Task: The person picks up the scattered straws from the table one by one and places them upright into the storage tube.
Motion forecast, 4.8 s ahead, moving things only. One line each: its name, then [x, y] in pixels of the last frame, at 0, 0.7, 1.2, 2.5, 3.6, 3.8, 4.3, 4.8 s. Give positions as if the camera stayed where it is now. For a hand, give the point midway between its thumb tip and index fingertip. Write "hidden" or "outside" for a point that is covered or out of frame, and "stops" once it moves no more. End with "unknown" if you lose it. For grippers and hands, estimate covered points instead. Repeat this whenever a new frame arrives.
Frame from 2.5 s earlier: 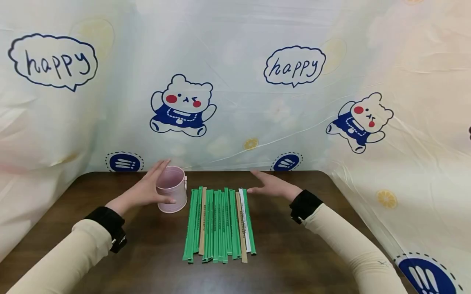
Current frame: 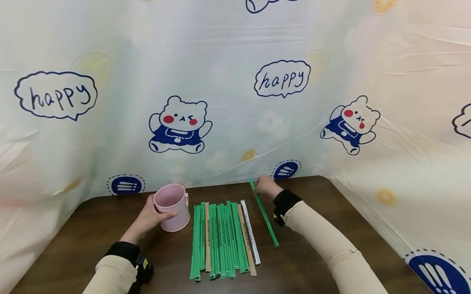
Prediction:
green wrapped straw: [264, 212] [213, 154] [178, 174] [182, 181] [174, 180] stops
right hand: [251, 193] [206, 135] [170, 159] [181, 174] [242, 211] stops

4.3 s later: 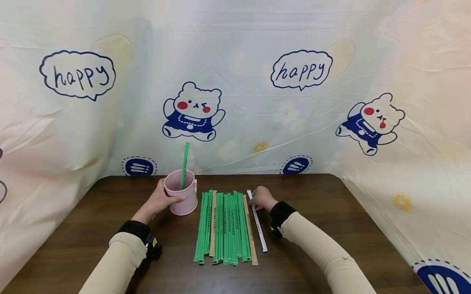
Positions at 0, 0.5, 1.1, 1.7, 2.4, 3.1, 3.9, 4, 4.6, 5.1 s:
white wrapped straw: [258, 220] [260, 220] [264, 212] [265, 191] [238, 136] [197, 144] [191, 163] stops
right hand: [246, 201] [248, 200] [248, 195] [252, 172] [236, 117] [197, 126] [187, 152] [187, 153] [187, 159] [188, 160]

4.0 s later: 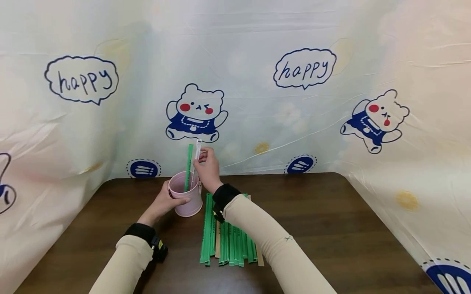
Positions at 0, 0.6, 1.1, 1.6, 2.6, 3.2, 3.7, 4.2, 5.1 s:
brown paper-wrapped straw: [260, 255] [260, 255] [260, 255] [260, 255] [254, 226] [255, 225] [260, 224] stops
right hand: [191, 155] [191, 161] [191, 162] [207, 158] [244, 200] [245, 206] [246, 201] stops

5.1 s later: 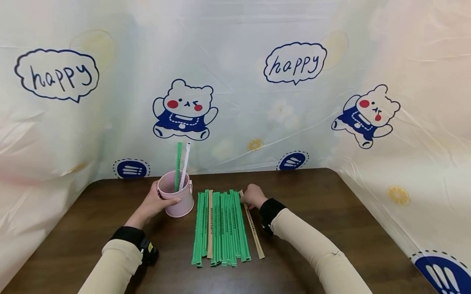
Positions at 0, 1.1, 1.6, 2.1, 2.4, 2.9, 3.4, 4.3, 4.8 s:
brown paper-wrapped straw: [252, 224] [230, 155] [200, 130] [190, 149] [187, 158] [188, 166] stops
right hand: [237, 200] [224, 127] [199, 105] [188, 127] [184, 140] [183, 154] [184, 155] [206, 161] [230, 182]

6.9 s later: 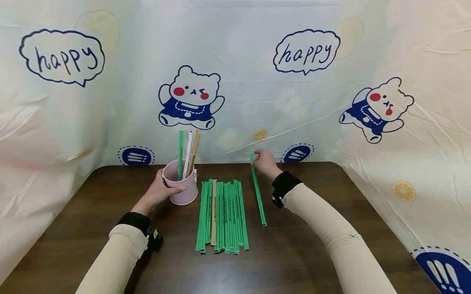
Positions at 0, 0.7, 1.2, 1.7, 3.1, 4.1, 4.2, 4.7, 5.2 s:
green wrapped straw: [258, 190] [235, 148] [213, 127] [195, 143] [194, 157] stops
green wrapped straw: hidden hidden hidden hidden [245, 222] [244, 216] [244, 215] [248, 214] [252, 212]
right hand: [247, 157] [232, 119] [215, 97] [193, 114] [192, 144] [235, 187] stops

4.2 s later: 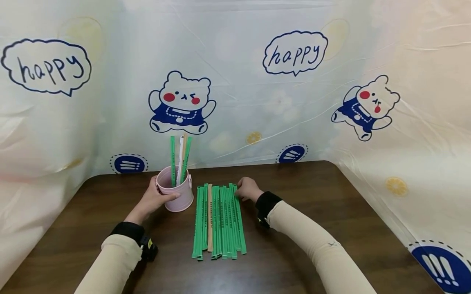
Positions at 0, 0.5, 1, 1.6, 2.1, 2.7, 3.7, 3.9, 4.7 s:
green wrapped straw: [240, 219] [244, 217] [249, 215] [243, 173] [201, 136] [192, 150] [189, 162] stops
right hand: [229, 190] [230, 188] [230, 189] [232, 149] [206, 115] [187, 134] [184, 153] [185, 153] [202, 160]

